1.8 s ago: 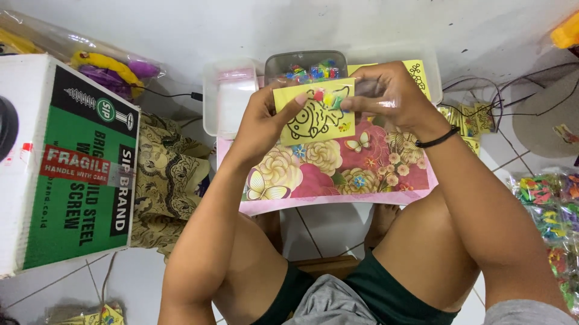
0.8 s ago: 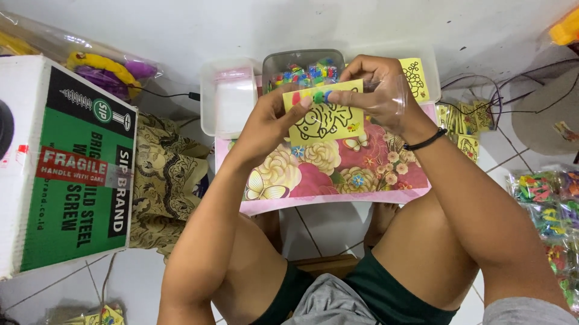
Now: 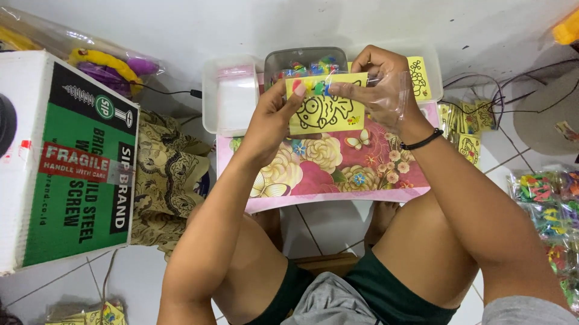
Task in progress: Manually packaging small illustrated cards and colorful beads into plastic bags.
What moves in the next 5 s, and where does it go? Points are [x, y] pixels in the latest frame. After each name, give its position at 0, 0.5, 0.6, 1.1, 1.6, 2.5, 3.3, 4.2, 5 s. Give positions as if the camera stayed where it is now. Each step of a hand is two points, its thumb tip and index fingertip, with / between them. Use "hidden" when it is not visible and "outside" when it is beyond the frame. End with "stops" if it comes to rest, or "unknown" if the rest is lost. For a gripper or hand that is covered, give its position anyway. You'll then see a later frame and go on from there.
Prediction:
yellow fish card with beads in clear bag: [326, 105] [322, 104] [320, 102] [264, 81] [268, 84] [271, 85] [293, 88] [295, 87] [300, 89]
left hand: [300, 89]/[312, 90] [303, 92]/[311, 91] [299, 88]/[308, 89] [238, 71]/[250, 71] [243, 76]/[256, 75] [246, 76]/[258, 75] [262, 76]/[277, 76] [294, 100]/[283, 82] [289, 96]/[286, 84]
right hand: [333, 91]/[354, 81] [329, 93]/[356, 83] [332, 80]/[358, 78] [308, 111]/[328, 121] [287, 141]/[265, 124] [304, 110]/[306, 79] [343, 93]/[344, 80] [366, 60]/[340, 53] [354, 65]/[321, 70]

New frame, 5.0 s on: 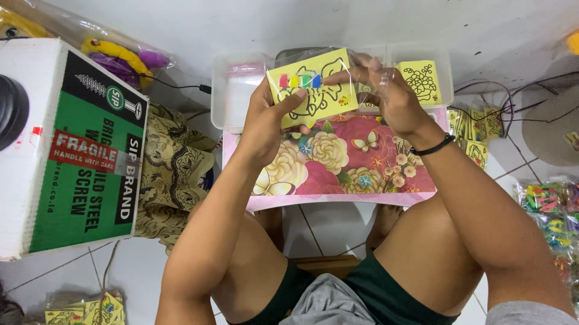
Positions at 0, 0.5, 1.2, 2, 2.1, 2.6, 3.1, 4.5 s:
yellow fish card with beads in clear bag: [313, 88] [313, 88] [314, 89] [311, 71] [330, 63] [336, 118] [334, 122] [336, 105]
left hand: [302, 94]/[299, 82] [302, 94]/[300, 82] [303, 95]/[302, 83] [298, 86]/[295, 78] [307, 92]/[307, 84] [306, 86]/[300, 87] [297, 86]/[295, 88] [309, 93]/[309, 69]
right hand: [371, 65]/[335, 69] [378, 67]/[344, 72] [376, 60]/[334, 87] [361, 75]/[387, 25] [378, 60]/[412, 10] [359, 90]/[371, 32] [352, 95]/[361, 36] [365, 75]/[361, 62]

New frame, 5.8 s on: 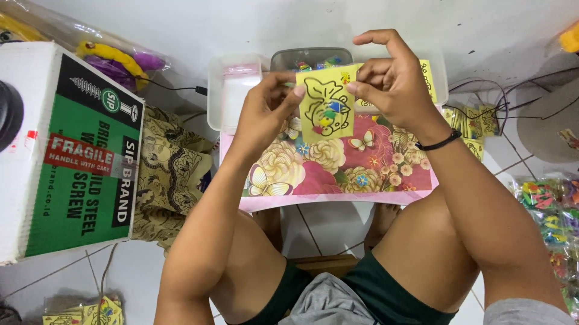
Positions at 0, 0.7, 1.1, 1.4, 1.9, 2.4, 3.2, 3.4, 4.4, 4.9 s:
yellow fish card with beads in clear bag: [327, 102] [323, 97] [338, 87] [389, 84] [491, 108] [482, 218] [470, 219] [477, 211] hidden hidden
left hand: [301, 91]/[301, 80] [297, 92]/[300, 97] [305, 96]/[301, 104] [310, 105]/[304, 112] [328, 116]/[320, 119] [323, 127]/[319, 122] [330, 130]/[323, 126] [331, 129]/[327, 125] [285, 168]/[276, 163] [288, 168]/[268, 183]
right hand: [352, 90]/[357, 41] [347, 90]/[354, 43] [358, 75]/[354, 64] [407, 62]/[399, 53] [522, 97]/[514, 91] [497, 206]/[498, 202] [479, 227]/[487, 212] [490, 205]/[498, 190] [243, 106]/[241, 102] [251, 100]/[249, 100]

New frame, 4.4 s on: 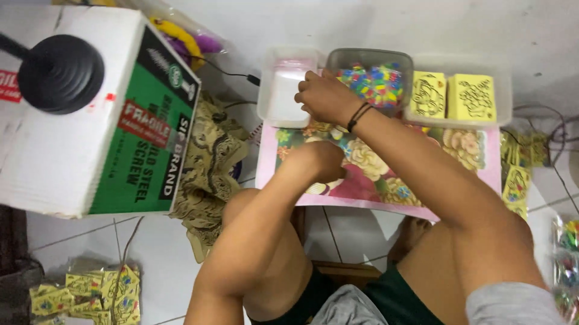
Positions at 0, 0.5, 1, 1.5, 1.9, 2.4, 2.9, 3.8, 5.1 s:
clear plastic bag: [291, 90] [291, 90] [293, 91] [402, 52] [421, 123] [427, 101] [421, 116] [424, 116] [429, 108]
left hand: [342, 177]/[330, 170] [348, 178]/[326, 189] [351, 175]/[332, 180] [374, 127]/[370, 129] [415, 127]/[405, 114] [402, 117]/[398, 122] [412, 129]/[409, 113] [400, 133]/[401, 123] [405, 138]/[403, 116]
right hand: [306, 108]/[305, 104] [308, 101]/[307, 101] [308, 86]/[306, 91] [408, 79]/[402, 86] [443, 138]/[426, 136] [475, 117]/[431, 122] [424, 130]/[434, 127] [437, 123]/[441, 101] [438, 122]/[460, 85]

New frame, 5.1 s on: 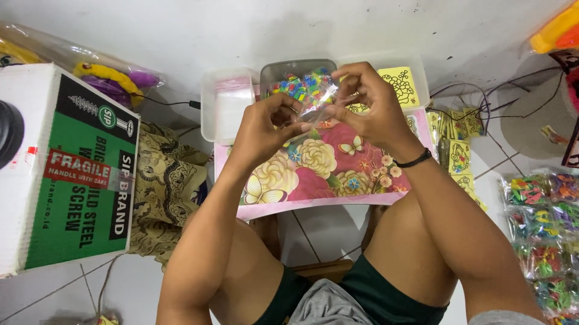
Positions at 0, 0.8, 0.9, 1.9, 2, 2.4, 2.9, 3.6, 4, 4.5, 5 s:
clear plastic bag: [316, 99] [316, 100] [316, 102] [313, 118] [312, 119] [314, 125] [320, 113] [310, 106] [309, 103] [311, 99] [308, 96]
yellow car card with white back: [355, 89] [355, 89] [355, 89] [355, 89] [355, 89] [355, 89] [355, 89] [355, 89] [363, 90] [385, 58] [381, 59]
left hand: [307, 130]/[301, 111] [308, 123]/[303, 123] [306, 122]/[303, 127] [311, 124]/[308, 121] [311, 126]/[309, 122] [315, 135]/[315, 117] [306, 142]/[319, 115] [285, 134]/[293, 104] [286, 136]/[294, 108] [292, 135]/[295, 103] [294, 129]/[291, 100]
right hand: [326, 110]/[334, 74] [329, 114]/[327, 113] [331, 115]/[323, 113] [330, 122]/[321, 119] [328, 128]/[318, 123] [321, 148]/[309, 131] [341, 115]/[330, 107] [373, 101]/[375, 97] [365, 105]/[367, 97] [390, 73]/[402, 19] [380, 78]/[407, 43]

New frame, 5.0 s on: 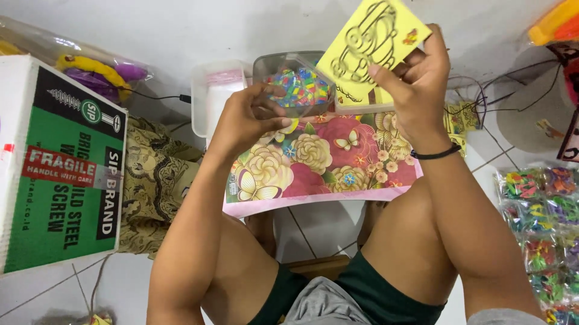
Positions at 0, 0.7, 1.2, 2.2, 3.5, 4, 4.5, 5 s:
clear plastic bag: [300, 90] [294, 94] [295, 92] [307, 104] [323, 130] [323, 125] stops
yellow car card with white back: [373, 42] [259, 80] [298, 64] [307, 81] hidden [298, 124] [306, 121] [307, 122]
left hand: [287, 125]/[283, 95] [281, 133]/[279, 105] [282, 129]/[280, 103] [293, 121]/[300, 117] [299, 145]/[308, 148] [301, 131]/[300, 129] [299, 125]/[301, 126] [298, 133]/[301, 123]
right hand: [374, 72]/[401, 34] [364, 81]/[362, 54] [365, 73]/[377, 53] [358, 83]/[362, 43] [344, 115]/[343, 113] [333, 115]/[349, 115] [344, 110]/[357, 110] [345, 120]/[342, 101]

